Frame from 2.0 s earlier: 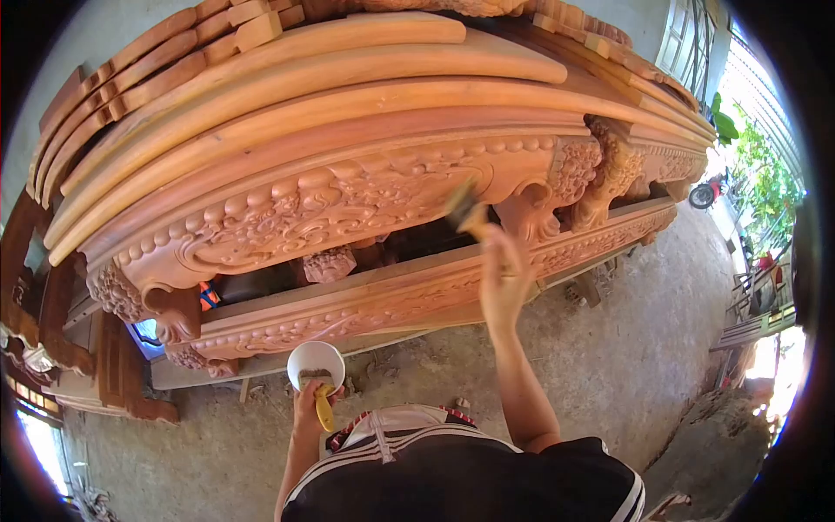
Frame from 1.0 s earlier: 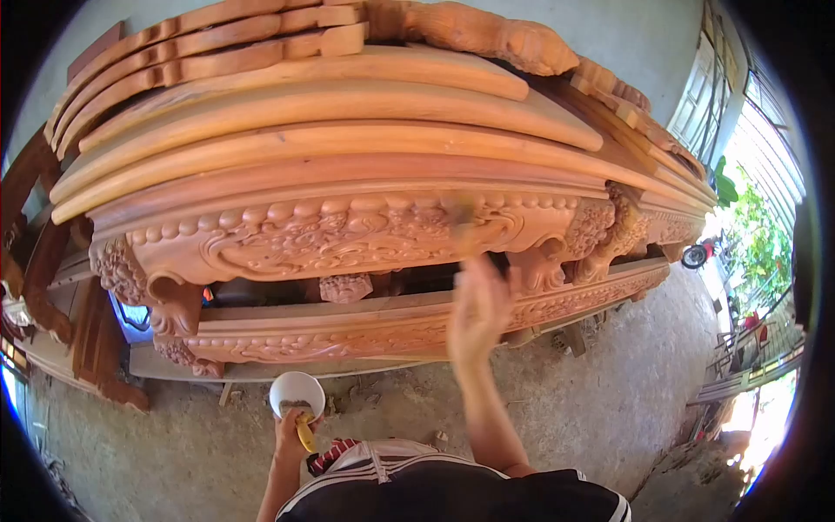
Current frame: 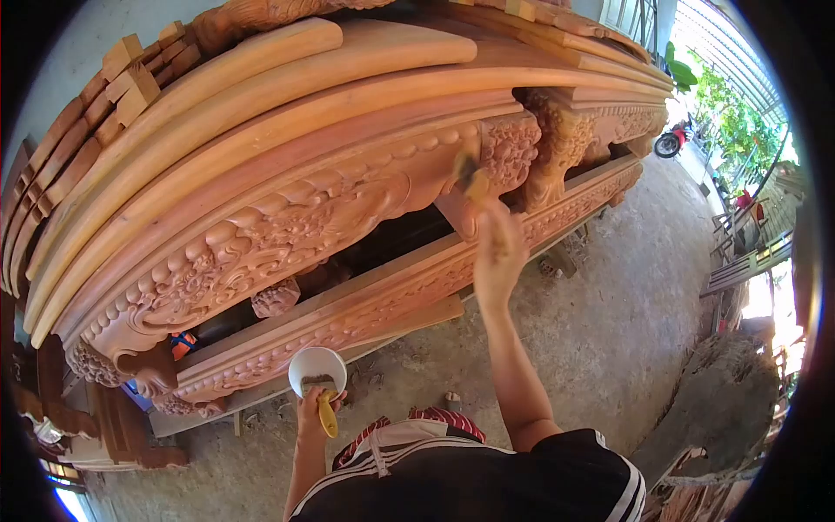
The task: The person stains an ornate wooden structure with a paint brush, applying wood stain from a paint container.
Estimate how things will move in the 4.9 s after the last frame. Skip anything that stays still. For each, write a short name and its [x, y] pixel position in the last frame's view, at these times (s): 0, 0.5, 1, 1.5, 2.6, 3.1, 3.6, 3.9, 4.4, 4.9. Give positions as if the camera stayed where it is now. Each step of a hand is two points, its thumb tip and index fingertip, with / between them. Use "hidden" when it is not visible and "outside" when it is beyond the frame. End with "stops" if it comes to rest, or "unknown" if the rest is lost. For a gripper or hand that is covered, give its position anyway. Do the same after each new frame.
wooden-handled paint brush: [476, 185] [449, 238] [428, 242] [440, 267] [430, 300] [417, 322] [437, 322] [496, 287] [436, 314] [468, 296]
white plastic stain container: [317, 373] [340, 367] [336, 381] [332, 393] [350, 378] [349, 384] [358, 375] [350, 372] [347, 376] [345, 387]
yellow-handled paint brush: [324, 405] [346, 402] [341, 414] [341, 425] [356, 414] [351, 419] [355, 409] [349, 407] [347, 413] [349, 420]
left hand: [318, 386]/[326, 382] [341, 383]/[344, 375] [339, 397]/[344, 391] [336, 407]/[340, 402] [352, 392]/[360, 393] [350, 396]/[358, 396] [357, 389]/[364, 389] [350, 385]/[360, 386] [348, 391]/[355, 389] [348, 399]/[356, 399]
right hand: [486, 218]/[489, 203] [463, 248]/[459, 237] [440, 266]/[436, 253] [445, 281]/[444, 275] [446, 317]/[440, 309] [441, 327]/[438, 323] [457, 323]/[453, 321] [500, 296]/[498, 294] [456, 319]/[452, 316] [476, 303]/[475, 300]

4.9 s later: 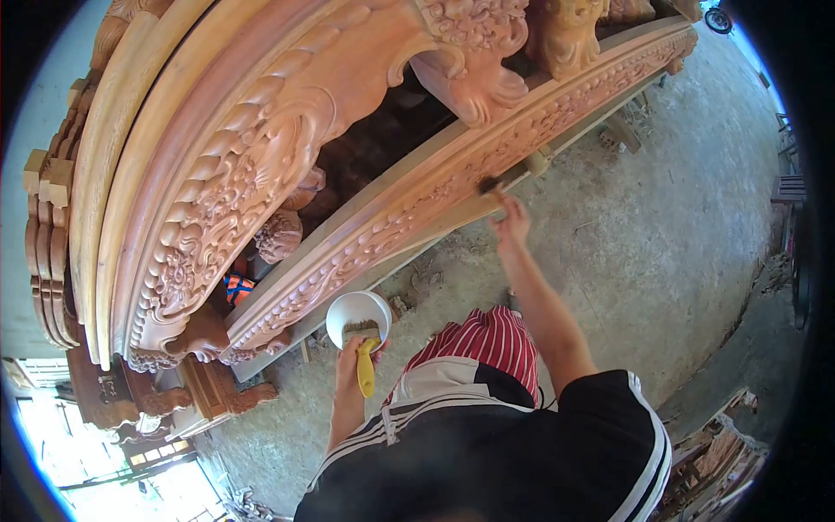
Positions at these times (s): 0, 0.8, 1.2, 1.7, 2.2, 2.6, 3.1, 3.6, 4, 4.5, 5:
wooden-handled paint brush: [496, 192] [407, 253] [471, 204] [449, 209] [381, 260] [456, 217] [491, 181] [483, 189] [334, 291] [311, 294] [379, 229]
white plastic stain container: [357, 321] [344, 323] [333, 335] [333, 324] [326, 326] [327, 335] [332, 329] [321, 336] [299, 359] [292, 367] [296, 373]
yellow-handled paint brush: [364, 356] [349, 358] [341, 367] [342, 357] [335, 359] [336, 365] [342, 361] [332, 367] [309, 387] [303, 394] [309, 398]
left hand: [359, 335]/[372, 332] [345, 339]/[356, 334] [334, 349]/[345, 344] [334, 338]/[345, 334] [327, 340]/[337, 337] [329, 348]/[339, 343] [334, 343]/[343, 337] [324, 349]/[333, 344] [300, 373]/[311, 367] [293, 378]/[302, 374] [299, 384]/[309, 378]
right hand: [506, 199]/[505, 196] [424, 256]/[420, 249] [482, 219]/[484, 212] [468, 208]/[465, 204] [393, 259]/[391, 254] [469, 223]/[467, 220] [504, 193]/[505, 186] [494, 197]/[495, 190] [348, 299]/[341, 290] [323, 304]/[318, 296] [390, 248]/[384, 238]

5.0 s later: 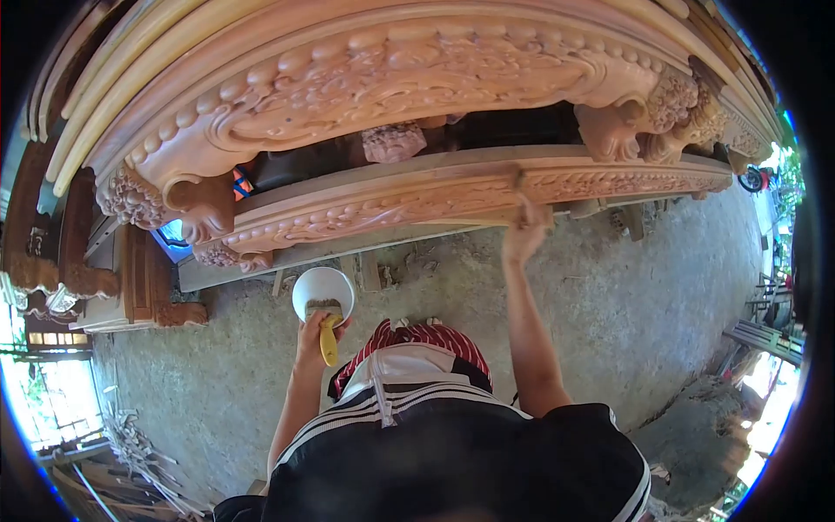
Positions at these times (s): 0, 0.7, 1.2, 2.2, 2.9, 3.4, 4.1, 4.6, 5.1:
wooden-handled paint brush: [521, 187] [558, 182] [481, 190] [372, 225] [338, 256] [418, 232] [476, 229] [440, 234] [424, 239]
white plastic stain container: [322, 296] [320, 319] [335, 305] [259, 272] [259, 277] [273, 282] [289, 273] stops
yellow-handled paint brush: [326, 331] [329, 353] [339, 344] [246, 301] [245, 302] [256, 307] [271, 302] stops
left hand: [323, 311]/[333, 308] [322, 335]/[329, 329] [335, 321]/[344, 316] [251, 284]/[261, 287] [253, 290]/[264, 289] [266, 294]/[277, 295] [281, 288]/[292, 289] stops
right hand: [521, 207]/[521, 196] [554, 196]/[556, 186] [487, 203]/[486, 197] [370, 248]/[372, 237] [361, 258]/[360, 254] [437, 248]/[435, 244] [486, 241]/[484, 236] [456, 249]/[453, 244] [432, 255]/[432, 249]

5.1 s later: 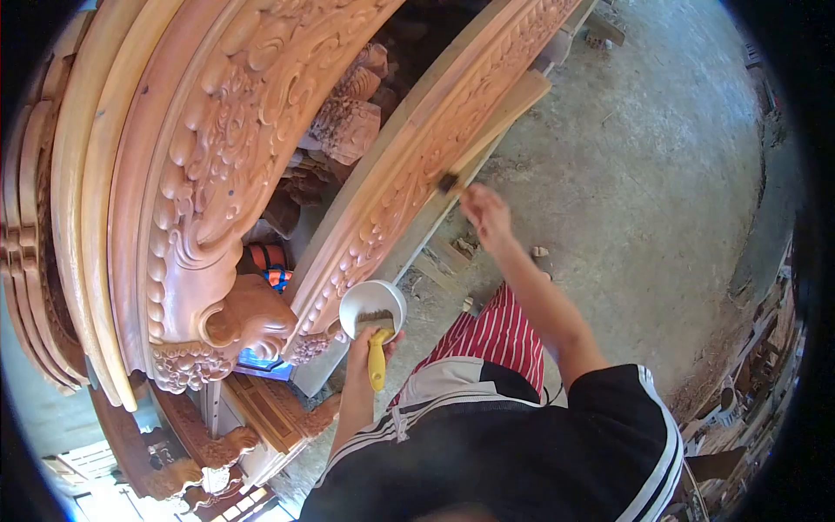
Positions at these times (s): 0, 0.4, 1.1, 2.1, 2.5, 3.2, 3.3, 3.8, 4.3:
wooden-handled paint brush: [457, 187] [441, 203] [433, 218] [405, 237] [384, 269] [466, 158] [450, 148] [387, 294] [296, 103]
white plastic stain container: [372, 311] [361, 317] [352, 338] [345, 335] [348, 339] [355, 334] [359, 328] [401, 285] [380, 291]
yellow-handled paint brush: [376, 348] [365, 355] [357, 371] [353, 371] [354, 371] [366, 368] [371, 361] [410, 323] [397, 323]
left hand: [373, 328]/[385, 324] [364, 335]/[374, 328] [354, 353]/[363, 345] [348, 351]/[358, 344] [349, 353]/[359, 346] [358, 351]/[366, 342] [364, 344]/[371, 334] [402, 306]/[374, 285] [385, 306]/[383, 294]
right hand: [476, 194]/[471, 189] [464, 211]/[459, 204] [448, 223]/[444, 219] [430, 239]/[424, 235] [412, 266]/[407, 259] [485, 167]/[481, 159] [469, 161]/[465, 154] [402, 291]/[400, 283] [339, 97]/[324, 83]

